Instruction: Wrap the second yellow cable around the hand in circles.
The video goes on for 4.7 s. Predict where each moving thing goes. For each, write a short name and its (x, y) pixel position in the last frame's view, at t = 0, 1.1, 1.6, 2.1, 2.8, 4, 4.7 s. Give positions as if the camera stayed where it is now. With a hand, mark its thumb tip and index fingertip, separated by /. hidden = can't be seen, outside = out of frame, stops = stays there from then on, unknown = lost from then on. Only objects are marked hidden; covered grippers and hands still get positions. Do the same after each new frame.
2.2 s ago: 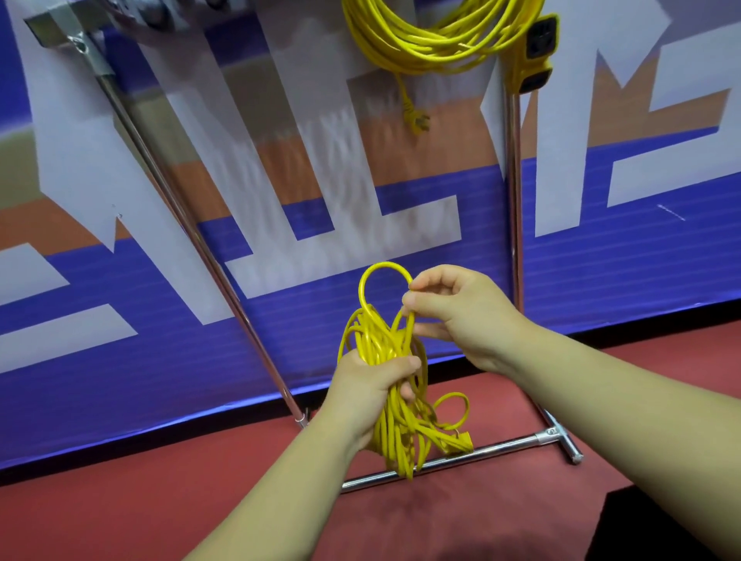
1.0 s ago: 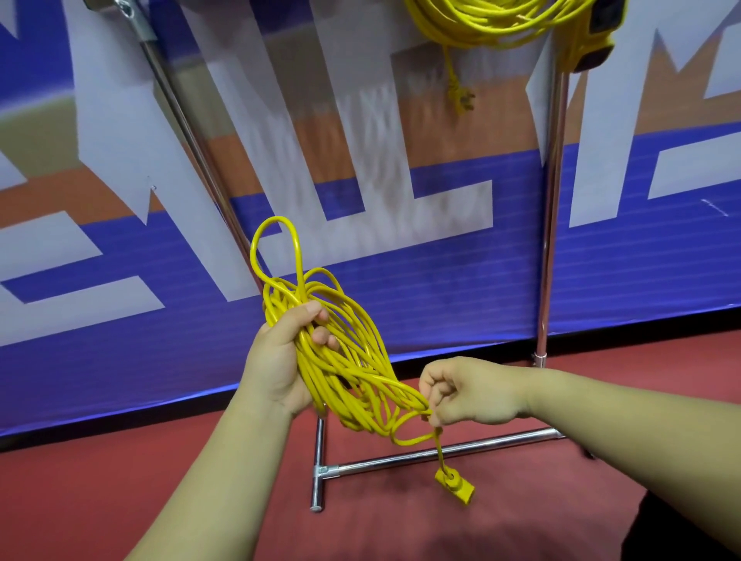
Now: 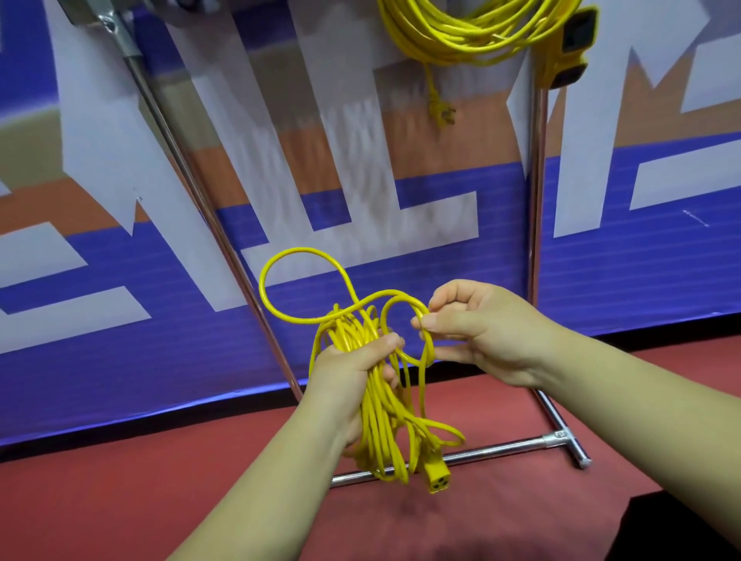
yellow extension cable: (376, 382) (374, 376) (353, 364) (326, 367) (356, 367) (348, 373) (365, 373)
left hand: (400, 337)/(399, 340) (386, 336)/(380, 350) (367, 326)/(359, 338) (354, 334)/(350, 337) (374, 325)/(368, 328) (377, 360)/(378, 349) (384, 360)/(384, 349)
right hand: (416, 325)/(430, 308) (432, 293)/(438, 282) (411, 400)/(402, 398) (400, 339)/(405, 340) (386, 361)/(401, 347) (420, 358)/(416, 332) (428, 346)/(427, 335)

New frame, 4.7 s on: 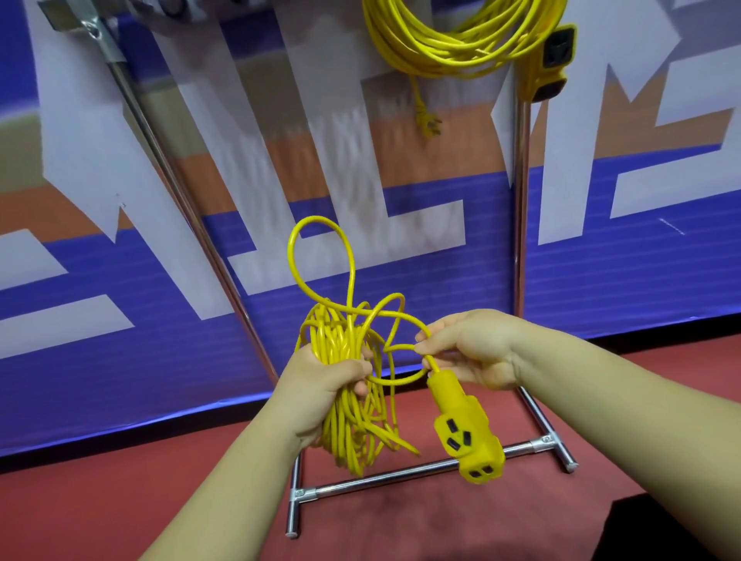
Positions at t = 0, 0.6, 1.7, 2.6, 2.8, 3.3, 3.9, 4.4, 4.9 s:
yellow extension cable: (353, 382) (377, 388) (365, 374) (353, 383) (352, 379) (351, 378) (357, 366) (349, 383) (341, 391)
left hand: (372, 369)/(372, 357) (400, 357)/(403, 364) (382, 335)/(377, 344) (355, 329)/(358, 343) (353, 325)/(356, 333) (362, 331)/(366, 342) (358, 332)/(365, 329) (365, 342)/(363, 363) (356, 351)/(357, 349)
right hand: (416, 354)/(415, 343) (425, 323)/(437, 313) (400, 397)/(397, 357) (403, 317)/(401, 306) (408, 321)/(406, 306) (405, 346)/(413, 317) (390, 365)/(383, 346) (419, 335)/(438, 330) (425, 368)/(441, 362)

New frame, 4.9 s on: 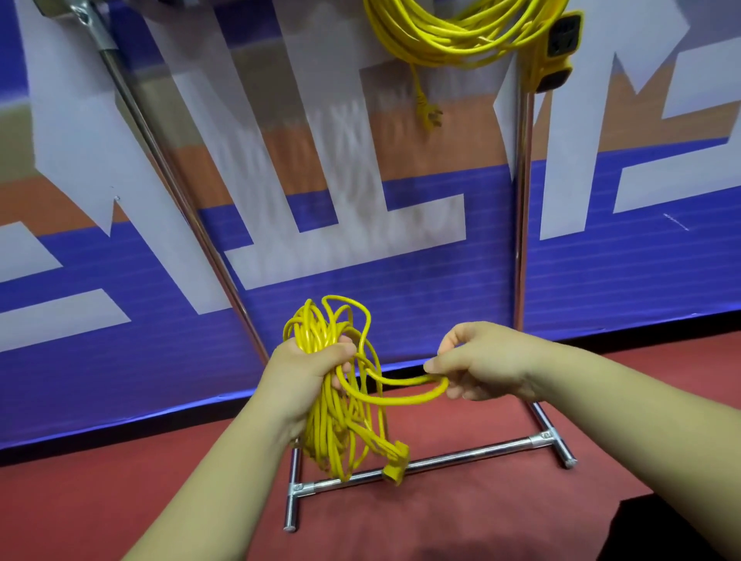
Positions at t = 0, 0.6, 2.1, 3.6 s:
yellow extension cable: (338, 387) (343, 373) (378, 408) (330, 375)
left hand: (354, 348)/(354, 346) (356, 352)/(355, 344) (382, 349)/(390, 358) (306, 349)/(290, 348)
right hand: (424, 365)/(440, 359) (377, 391)/(392, 367) (405, 347)/(397, 344) (429, 363)/(437, 351)

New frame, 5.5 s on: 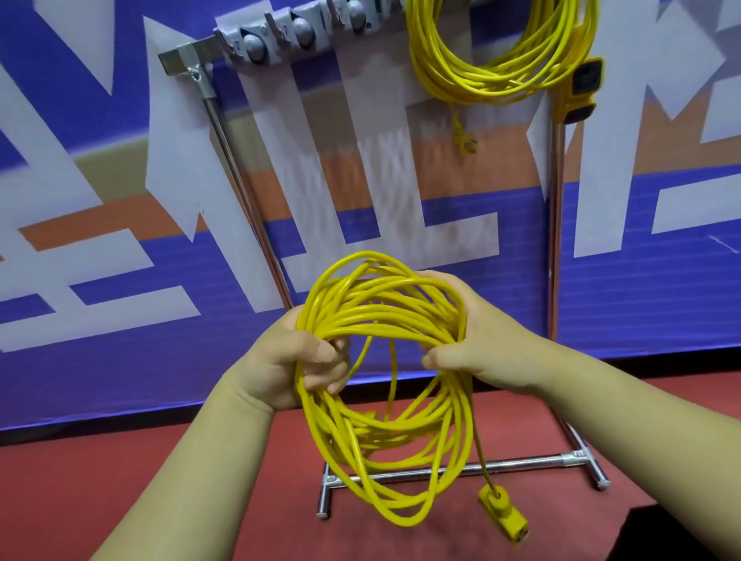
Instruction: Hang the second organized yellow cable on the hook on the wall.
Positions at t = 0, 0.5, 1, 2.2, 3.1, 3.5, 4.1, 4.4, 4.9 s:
yellow extension cable: (384, 382) (384, 390) (397, 394) (386, 339) (234, 38) (263, 45) (273, 76) stops
left hand: (336, 361)/(349, 337) (345, 349)/(349, 341) (353, 338)/(320, 240) (311, 308)/(307, 265) (138, 3)/outside (191, 27)/outside (210, 40)/outside (210, 42)/(201, 7) (219, 42)/outside
right hand: (420, 363)/(410, 273) (416, 361)/(410, 257) (430, 350)/(412, 259) (415, 313)/(412, 234) outside outside (279, 32)/outside (273, 28)/outside (274, 25)/outside

